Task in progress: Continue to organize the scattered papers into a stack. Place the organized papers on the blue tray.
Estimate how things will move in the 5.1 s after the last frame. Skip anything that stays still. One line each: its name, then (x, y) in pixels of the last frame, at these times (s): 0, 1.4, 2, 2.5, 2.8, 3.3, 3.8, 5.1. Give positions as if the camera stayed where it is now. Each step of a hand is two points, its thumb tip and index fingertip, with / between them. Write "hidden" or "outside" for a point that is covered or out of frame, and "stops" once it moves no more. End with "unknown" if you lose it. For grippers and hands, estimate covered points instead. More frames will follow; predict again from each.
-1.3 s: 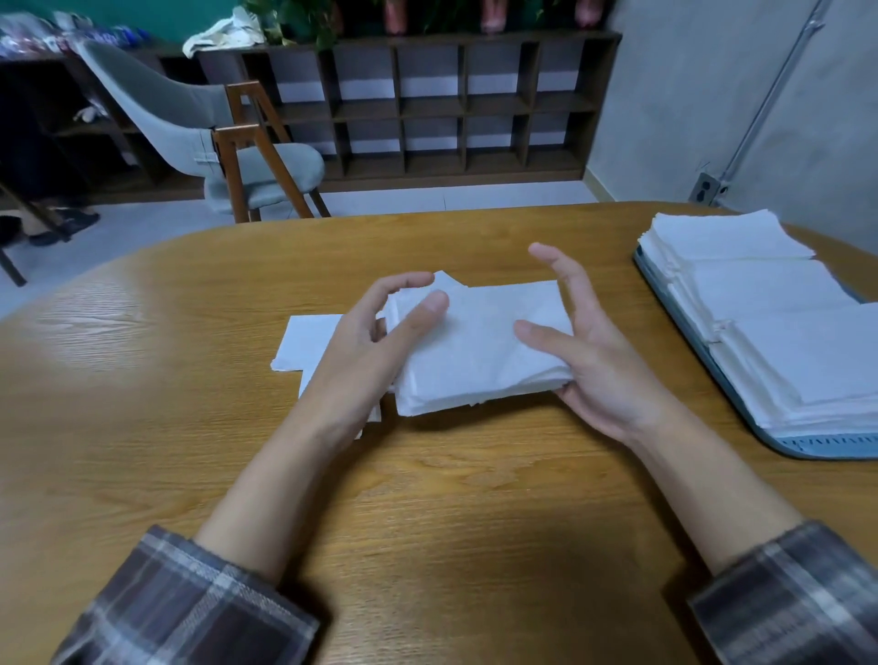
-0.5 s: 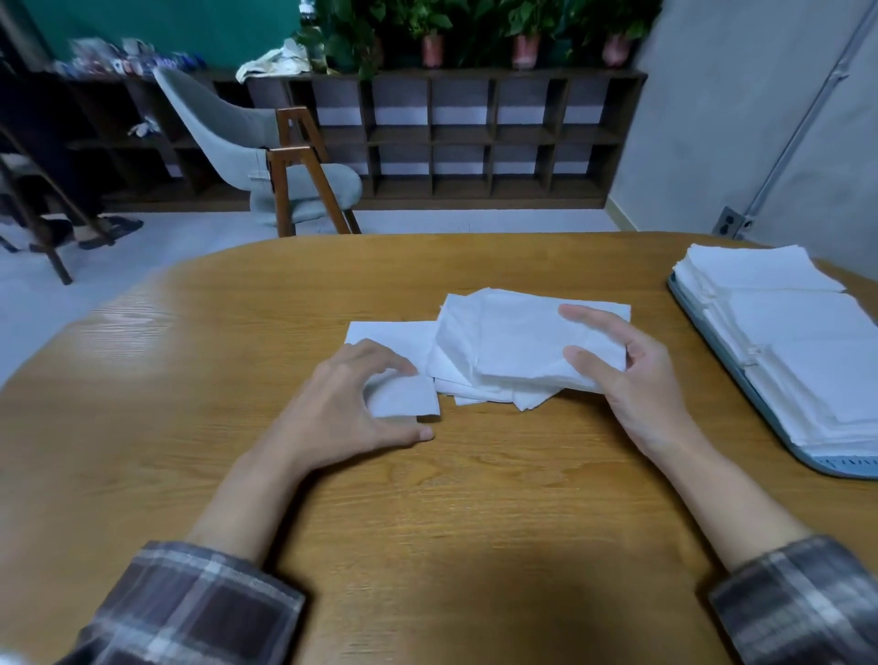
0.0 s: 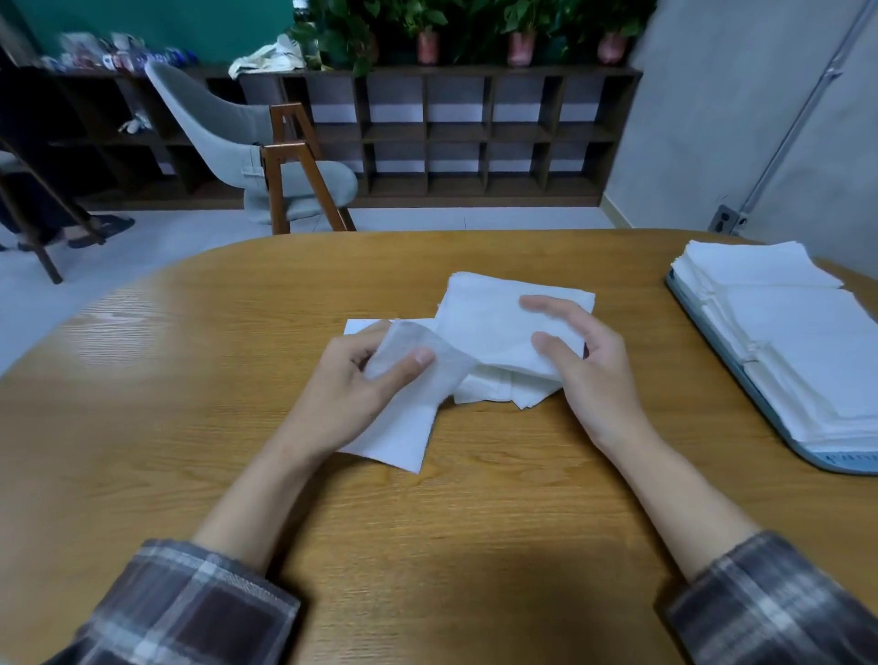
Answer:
thick stack of white paper napkins: (512, 324) (485, 375) (498, 364) (514, 386) (577, 370) (786, 263) (832, 276) (814, 302)
white paper napkin: (409, 392) (484, 369) hidden hidden hidden hidden hidden hidden
left hand: (425, 349)/(414, 377) (467, 340)/(441, 298) (475, 356)/(460, 303) (492, 394)/(481, 341) (532, 374)/(534, 311) (727, 255)/(729, 228) (782, 284)/(789, 265) (826, 323)/(768, 277)
right hand: (537, 338)/(520, 307) (507, 346)/(518, 278) (529, 350)/(524, 308) (536, 393)/(528, 353) (597, 379)/(594, 327) (813, 258)/(807, 216) (853, 281)/(848, 254) (803, 311)/(789, 277)

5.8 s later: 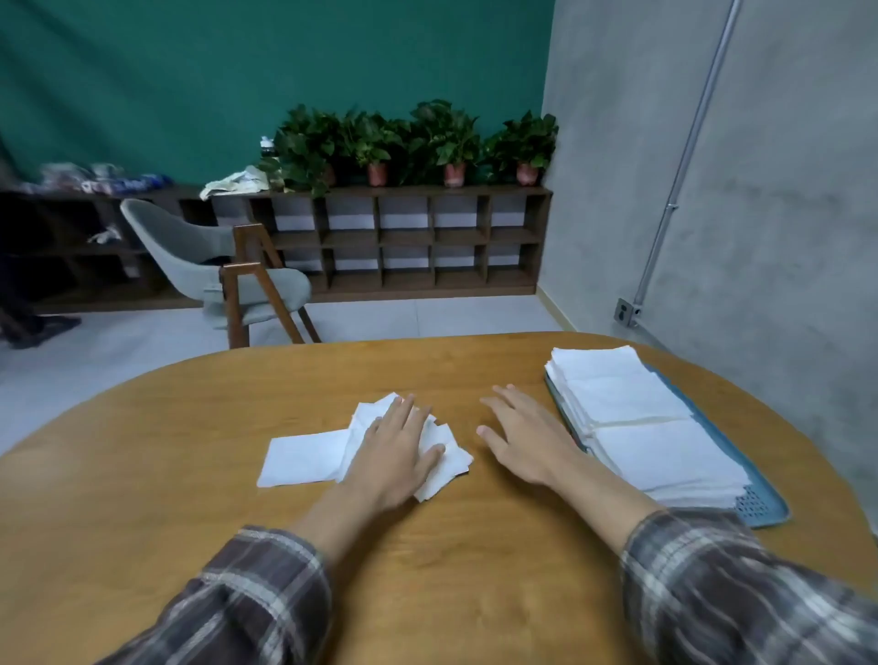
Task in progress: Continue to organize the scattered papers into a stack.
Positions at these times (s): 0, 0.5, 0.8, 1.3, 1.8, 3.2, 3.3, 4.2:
thin stack of white paper napkins: hidden (380, 432) (380, 431) (392, 434) (406, 443) (432, 418) (432, 417) (412, 454)
white paper napkin: hidden hidden hidden (375, 486) (375, 486) (388, 464) stops
left hand: (440, 439)/(427, 402) (407, 470)/(389, 443) (392, 470)/(383, 463) (385, 453)/(389, 462) (381, 433)/(378, 420) (408, 484)/(401, 487) (404, 484)/(400, 490) (380, 436)/(378, 431)
right hand: (481, 422)/(483, 392) (430, 445)/(423, 423) (434, 448)/(425, 420) (424, 453)/(412, 419) (426, 423)/(433, 409) (456, 425)/(439, 412) (456, 424)/(438, 410) (417, 436)/(417, 441)

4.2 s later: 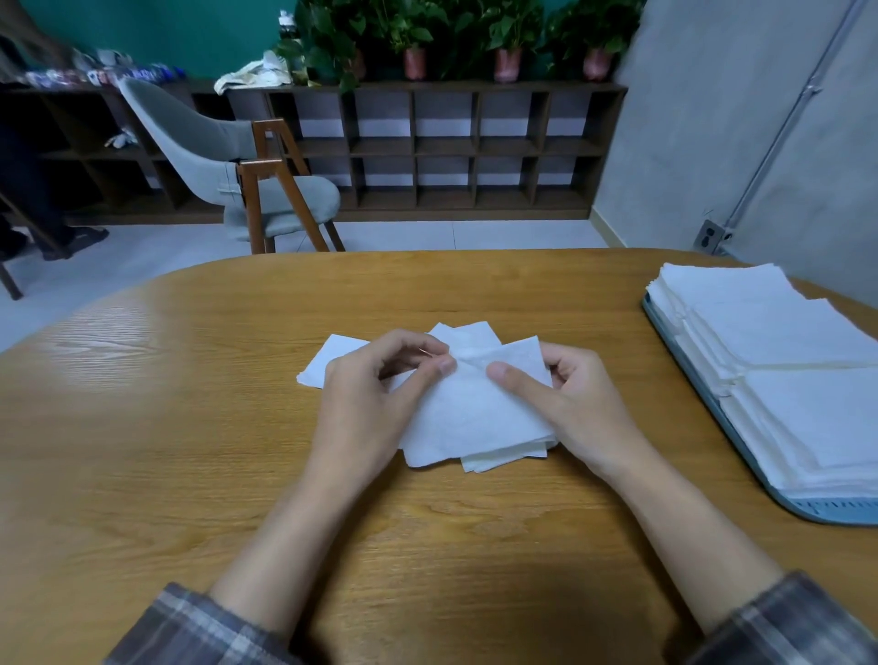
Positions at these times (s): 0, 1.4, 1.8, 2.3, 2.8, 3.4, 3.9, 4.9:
thin stack of white paper napkins: (487, 391) (480, 398) (472, 403) (519, 371) (519, 356) (502, 339) (487, 395) (529, 342)
white paper napkin: hidden hidden hidden (493, 433) (494, 421) (491, 388) (473, 411) hidden
left hand: (446, 364)/(443, 358) (448, 358)/(435, 380) (445, 361)/(425, 372) (499, 464)/(488, 431) (506, 454)/(501, 439) (457, 362)/(458, 373) (464, 376)/(451, 333) (468, 404)/(444, 337)
right hand: (496, 368)/(493, 375) (490, 378)/(516, 376) (497, 382)/(483, 371) (535, 354)/(541, 347) (546, 353)/(531, 327) (539, 327)/(512, 338) (505, 368)/(500, 354) (550, 348)/(536, 326)

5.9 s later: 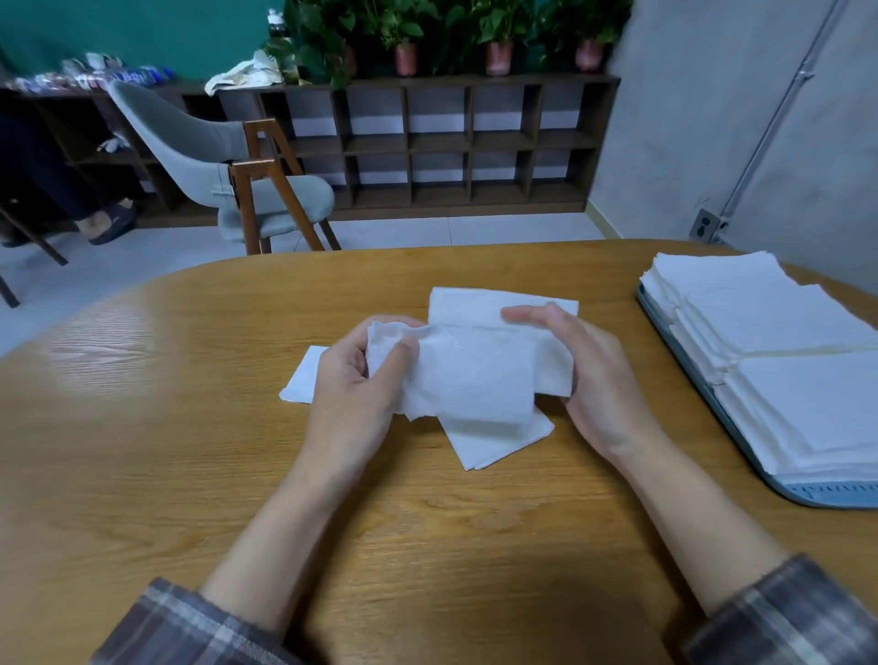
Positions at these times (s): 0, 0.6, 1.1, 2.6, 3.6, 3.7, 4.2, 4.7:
thin stack of white paper napkins: (508, 326) (473, 365) (501, 343) (512, 359) (480, 363) (484, 363) (515, 349) (510, 344)
white paper napkin: hidden hidden (483, 416) (454, 378) (480, 362) hidden hidden hidden
white paper napkin: hidden hidden hidden hidden (494, 433) (494, 433) (494, 433) (483, 414)
left hand: (405, 340)/(422, 339) (437, 346)/(424, 317) (438, 363)/(413, 304) (435, 356)/(419, 317) (447, 363)/(422, 314) (449, 370)/(415, 303) (474, 463)/(479, 442) (466, 411)/(471, 421)
right hand: (537, 308)/(506, 316) (495, 361)/(509, 293) (524, 350)/(511, 329) (509, 343)/(504, 337) (504, 358)/(496, 344) (508, 365)/(491, 347) (538, 353)/(514, 329) (523, 342)/(505, 326)

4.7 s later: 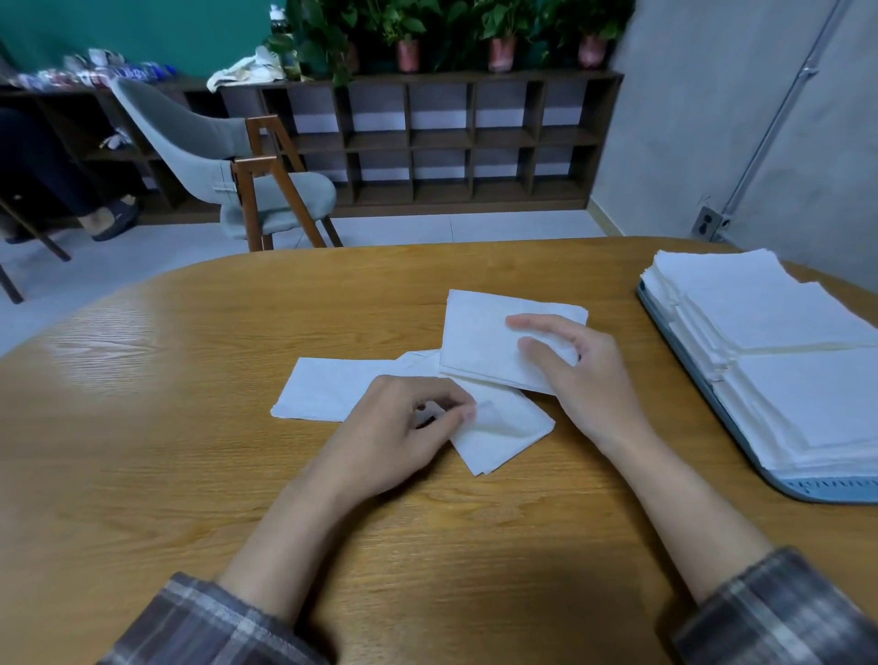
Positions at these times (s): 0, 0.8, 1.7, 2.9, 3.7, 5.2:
thin stack of white paper napkins: (510, 340) (482, 384) (480, 371) (496, 339) (469, 382) (510, 351)
white paper napkin: (483, 409) (463, 395) (476, 371) hidden hidden hidden
white paper napkin: hidden hidden (497, 442) (482, 380) (468, 375) hidden
left hand: (467, 407)/(471, 416) (447, 374)/(443, 355) (448, 377)/(430, 314) (449, 370)/(461, 373) (444, 364)/(433, 324) (487, 450)/(493, 447)
right hand: (523, 338)/(506, 322) (480, 377)/(481, 310) (503, 367)/(488, 348) (516, 333)/(498, 327) (489, 365)/(504, 292) (534, 355)/(516, 327)

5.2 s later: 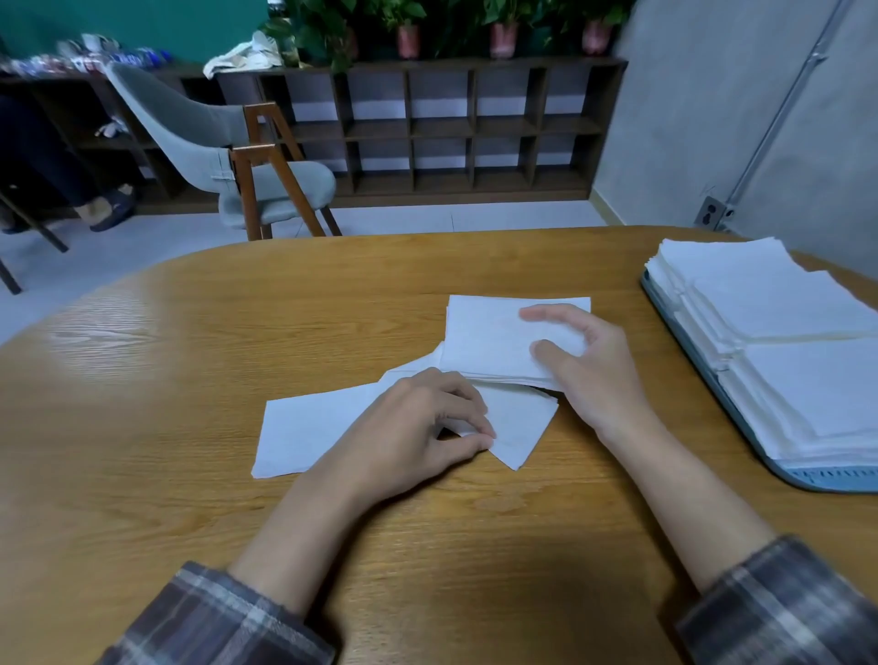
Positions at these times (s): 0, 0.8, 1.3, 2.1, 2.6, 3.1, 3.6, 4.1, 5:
thin stack of white paper napkins: (513, 340) (514, 330) (514, 330) (529, 328) (526, 331) (492, 345) (465, 371) (476, 354) (489, 348)
white paper napkin: (505, 418) (496, 408) (497, 416) (494, 455) (487, 458) (494, 465) (494, 465) (494, 465) (475, 385)
white paper napkin: hidden hidden hidden (501, 402) (487, 403) (471, 386) (465, 368) (475, 354) hidden
left hand: (490, 439)/(496, 436) (483, 398)/(484, 409) (481, 403)/(482, 412) (474, 424)/(486, 432) (474, 408)/(471, 409) (452, 352)/(444, 343) (443, 335)/(428, 323) (450, 347)/(425, 299) (456, 356)/(450, 342)
right hand: (538, 344)/(520, 315) (548, 336)/(520, 306) (548, 335)/(517, 308) (556, 312)/(530, 304) (550, 313)/(529, 304) (502, 343)/(494, 334) (485, 353)/(491, 287) (503, 357)/(486, 337) (507, 332)/(486, 325)

